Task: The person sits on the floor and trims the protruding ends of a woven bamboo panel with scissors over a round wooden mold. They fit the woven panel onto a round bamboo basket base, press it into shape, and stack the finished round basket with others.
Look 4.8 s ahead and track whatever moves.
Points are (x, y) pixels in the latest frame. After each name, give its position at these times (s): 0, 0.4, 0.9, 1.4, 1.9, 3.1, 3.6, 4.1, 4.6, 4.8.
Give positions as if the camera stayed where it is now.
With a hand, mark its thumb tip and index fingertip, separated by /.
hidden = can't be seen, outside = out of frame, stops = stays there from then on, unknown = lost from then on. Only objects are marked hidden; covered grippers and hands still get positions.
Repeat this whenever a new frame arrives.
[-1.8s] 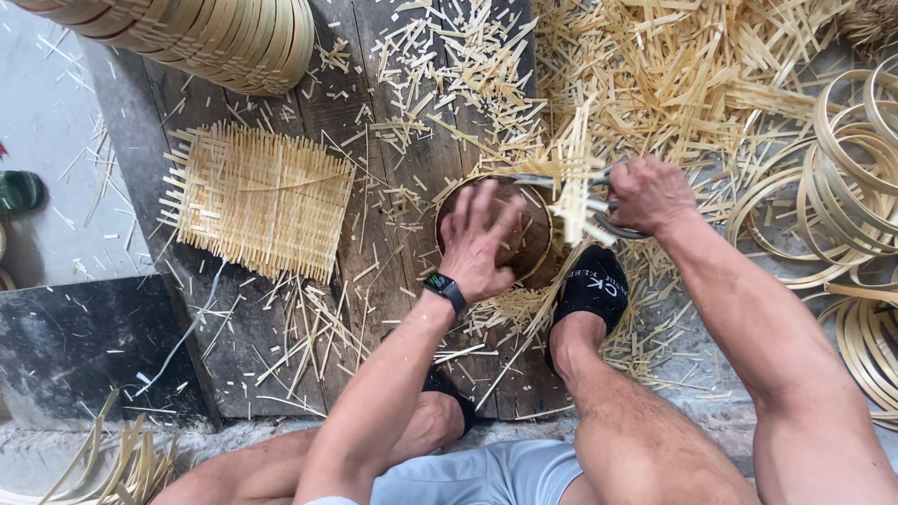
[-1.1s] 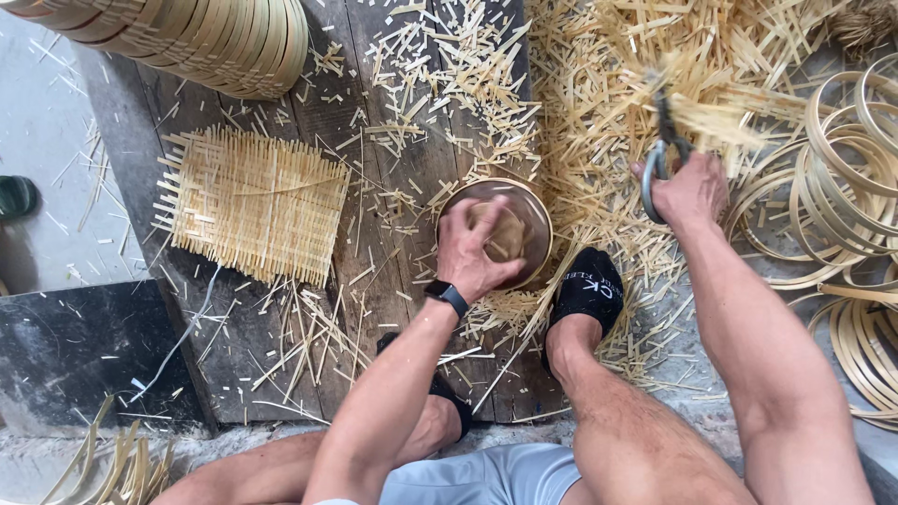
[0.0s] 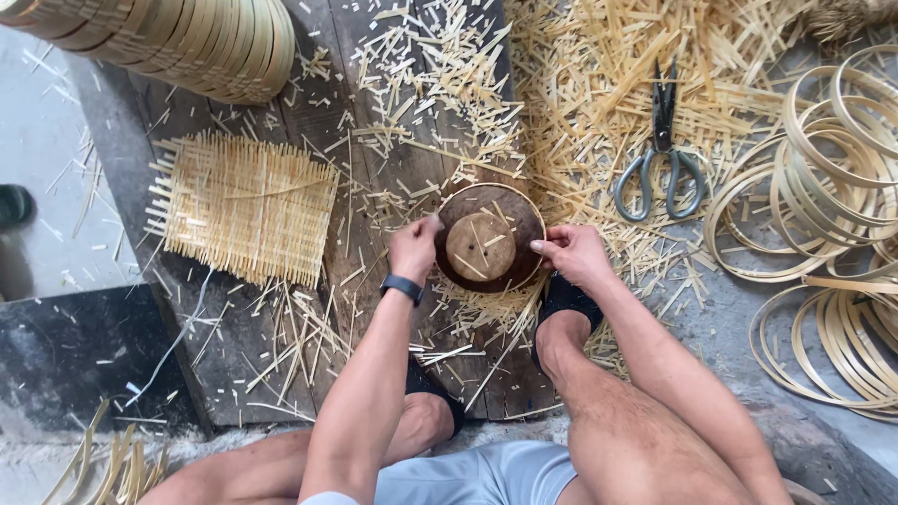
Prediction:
round dark wooden mold: (488, 238) (487, 242) (487, 222) (496, 219) (584, 218) (471, 226) stops
round woven bamboo basket: (488, 238) (489, 242) (490, 221) (486, 204) (439, 203) hidden hidden hidden hidden hidden
tall stack of bamboo baskets: (189, 42) (189, 42) (189, 42) (189, 42) (189, 42) (189, 42) (189, 42) (189, 42) (207, 32) (196, 38)
left hand: (442, 209)/(437, 206) (441, 230)/(438, 226) (458, 250)/(462, 245) (453, 224)/(461, 209) (488, 194)/(449, 171) unknown
right hand: (533, 243)/(537, 239) (540, 236)/(540, 232) (537, 232)/(553, 217) (511, 226)/(533, 210) (629, 223)/(592, 208) (570, 225)/(557, 233) (571, 224)/(558, 232) (566, 233)/(564, 233) (488, 153)/(503, 125) (410, 96)/(421, 72)

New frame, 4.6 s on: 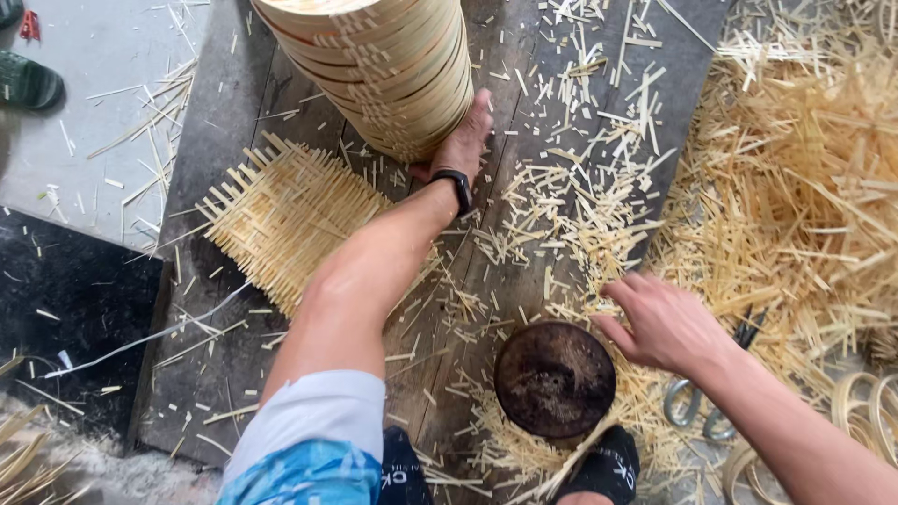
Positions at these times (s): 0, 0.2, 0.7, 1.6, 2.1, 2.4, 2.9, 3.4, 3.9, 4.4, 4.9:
tall stack of bamboo baskets: (382, 70) (372, 74) (292, 38) (337, 73) stops
short stack of bamboo baskets: hidden hidden hidden (462, 31) (495, 152) (499, 149) (496, 148) (490, 153) stops
woven bamboo panel: (302, 224) (302, 224) (302, 224) (302, 224) (302, 224) (302, 224) (302, 224) (319, 229) (296, 262) (565, 392) (557, 378)
left hand: (434, 159)/(483, 124) (380, 152)/(444, 117) (362, 100)/(397, 57) (470, 90)/(473, 92) (435, 168)/(416, 155) (438, 158)/(427, 141) (441, 151)/(425, 138) (406, 304)/(369, 242) (325, 290)/(335, 267) (526, 408)/(527, 368) (477, 309)/(445, 286)
right hand: (595, 317)/(612, 294) (536, 221)/(552, 203) (519, 219)/(541, 193) (521, 212)/(539, 195) (555, 166)/(563, 159) (562, 167)/(564, 160) (558, 163)/(555, 155) (678, 398)/(687, 382) (686, 455)/(683, 438) (589, 373)/(599, 364) (604, 380)/(625, 367)

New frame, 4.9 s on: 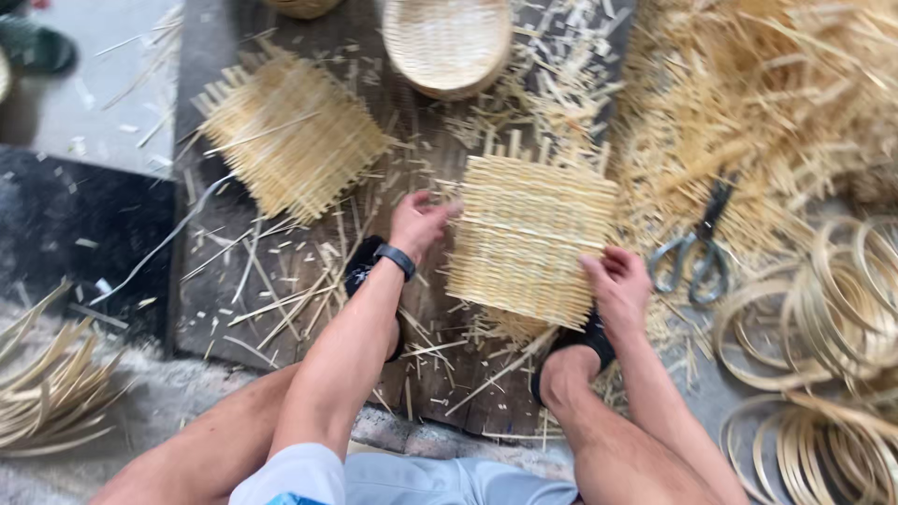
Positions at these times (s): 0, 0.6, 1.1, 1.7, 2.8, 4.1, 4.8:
small stack of woven bamboo panels: (292, 133) (270, 116) (273, 104) (169, 151) (251, 326) stops
bamboo ring: hidden hidden hidden hidden hidden (544, 348) (559, 247)
left hand: (459, 200)/(430, 188) (283, 152)/(288, 158) (264, 142)/(277, 156) (117, 206)/(117, 202) (382, 306)/(376, 301) (547, 176)/(540, 267) (443, 151)/(466, 190)
right hand: (585, 255)/(606, 245) (635, 298)/(635, 303) (621, 291)/(625, 298) (614, 292)/(618, 299) (838, 285)/(877, 277) (545, 294)/(544, 277) (723, 208)/(658, 216)

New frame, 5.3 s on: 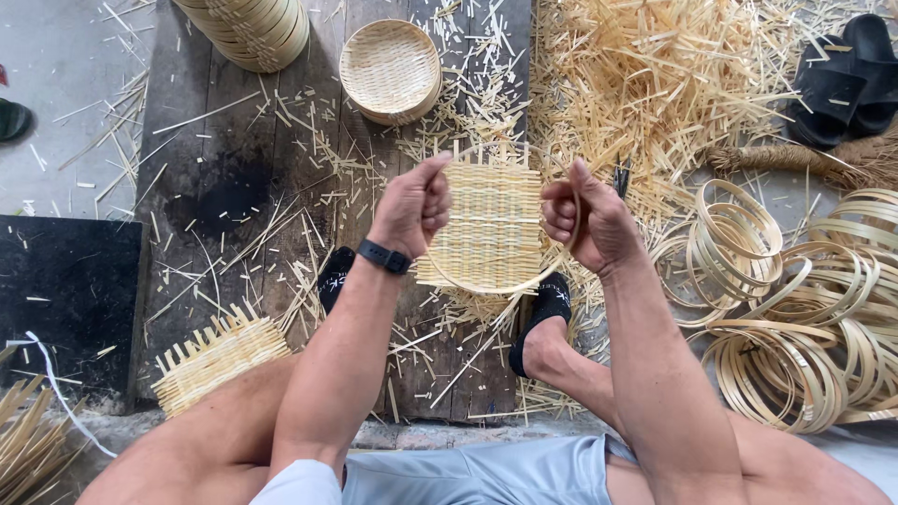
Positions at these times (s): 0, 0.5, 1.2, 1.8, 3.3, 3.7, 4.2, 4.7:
woven bamboo panel: (484, 224) (484, 224) (484, 224) (484, 224) (485, 208) (493, 213) (484, 222) (505, 227)
bamboo ring: (501, 231) (487, 224) (483, 222) (478, 234) (484, 233) (485, 237) (481, 239) (497, 235)
left hand: (452, 161)/(442, 186) (421, 148)/(431, 179) (435, 206)/(431, 203) (434, 229)/(427, 222) (485, 193)/(488, 184) (490, 187)/(487, 188) (491, 184)/(483, 184) (488, 254)/(487, 232)
right hand: (572, 173)/(545, 201) (574, 175)/(557, 212) (532, 214)/(535, 207) (524, 228)/(529, 222) (447, 288)/(453, 232) (464, 282)/(466, 253) (502, 182)/(499, 192) (635, 255)/(642, 255)

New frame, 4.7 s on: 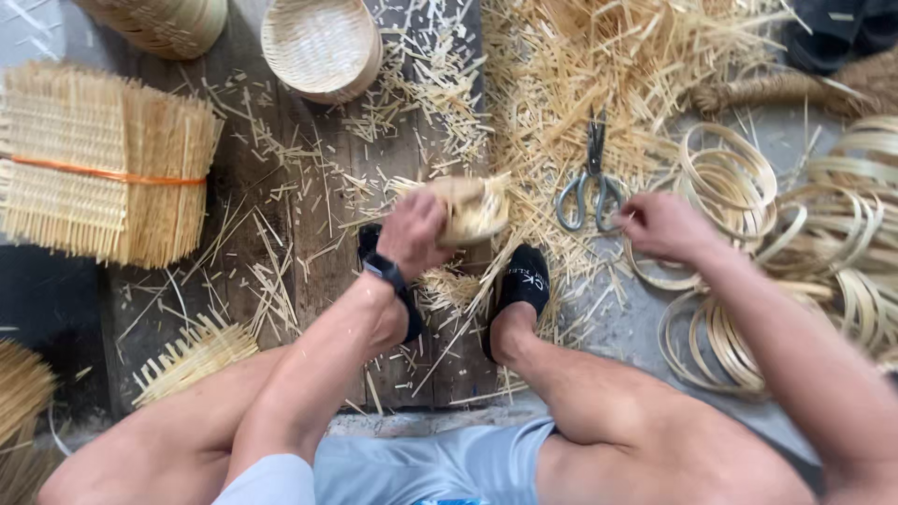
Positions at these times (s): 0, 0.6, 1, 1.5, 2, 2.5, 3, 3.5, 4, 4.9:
scissors with grey handles: (592, 170) (597, 193) (576, 226) (535, 210) (529, 207) (509, 201) (505, 199) (509, 205) stops
round dark wooden mold: hidden (441, 238) (450, 222) (449, 222) (447, 221) (448, 231) (446, 225) (445, 226) (439, 226) (433, 225)
woven bamboo panel: (460, 210) (447, 231) (455, 220) (453, 223) (449, 222) (448, 233) (446, 224) (445, 224) (436, 224) (433, 223)
bamboo ring: (460, 215) (441, 241) (450, 224) (449, 224) (447, 224) (448, 232) (446, 226) (445, 226) (439, 226) (433, 225)
left hand: (454, 235)/(448, 214) (473, 264)/(437, 206) (469, 263)/(464, 192) (471, 252)/(445, 195) (463, 259)/(454, 195) (444, 267)/(466, 204) (467, 244)/(426, 190) (452, 262)/(449, 195) (465, 259)/(430, 190) (466, 252)/(427, 191)
right hand: (612, 221)/(621, 219) (579, 223)/(589, 219) (565, 242)/(588, 238) (550, 221)/(565, 210) (542, 214)/(561, 206) (527, 216)/(550, 202) (521, 218)/(541, 197) (524, 212)/(546, 203) (540, 217)/(551, 208) (533, 218)/(551, 211)

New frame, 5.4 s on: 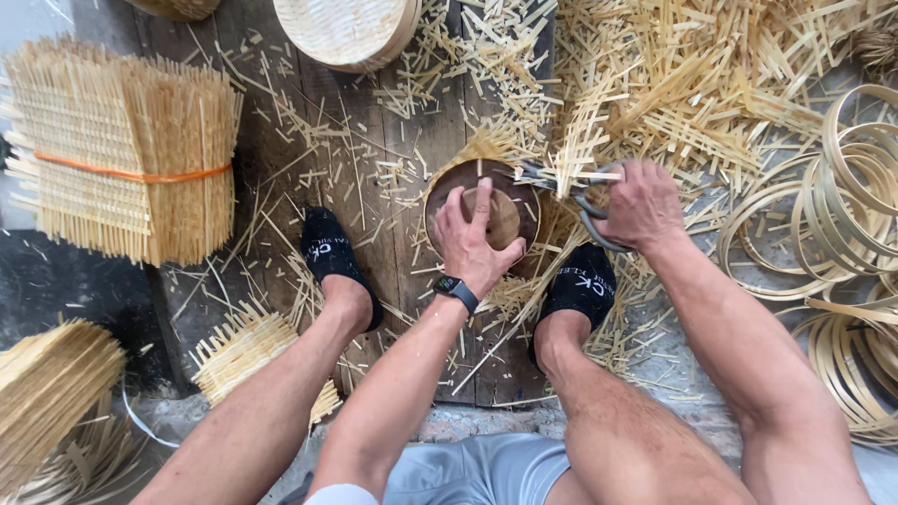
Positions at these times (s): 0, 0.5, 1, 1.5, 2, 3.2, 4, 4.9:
scissors with grey handles: (575, 187) (563, 188) (576, 188) (679, 221) (707, 92) (648, 131) stops
round dark wooden mold: (484, 215) (494, 221) (494, 220) (491, 222) (490, 223) (510, 233) (509, 220) (623, 214)
woven bamboo panel: (484, 215) (494, 221) (494, 220) (491, 222) (490, 223) (510, 231) (509, 220) (471, 192)
bamboo ring: (484, 215) (494, 221) (494, 220) (491, 221) (490, 221) (510, 231) (511, 220) (471, 192)
left hand: (520, 248)/(492, 179) (498, 269)/(528, 204) (504, 267)/(525, 205) (502, 267)/(526, 205) (513, 252)/(515, 190) (469, 220)/(463, 212) (480, 245)/(481, 240) (426, 166)/(402, 155)
right hand: (591, 207)/(621, 189) (587, 204)/(610, 172) (599, 197)/(624, 188) (674, 254)/(697, 251) (687, 117)/(720, 131) (563, 225)/(562, 221) (558, 236)/(555, 229) (668, 230)/(637, 202)

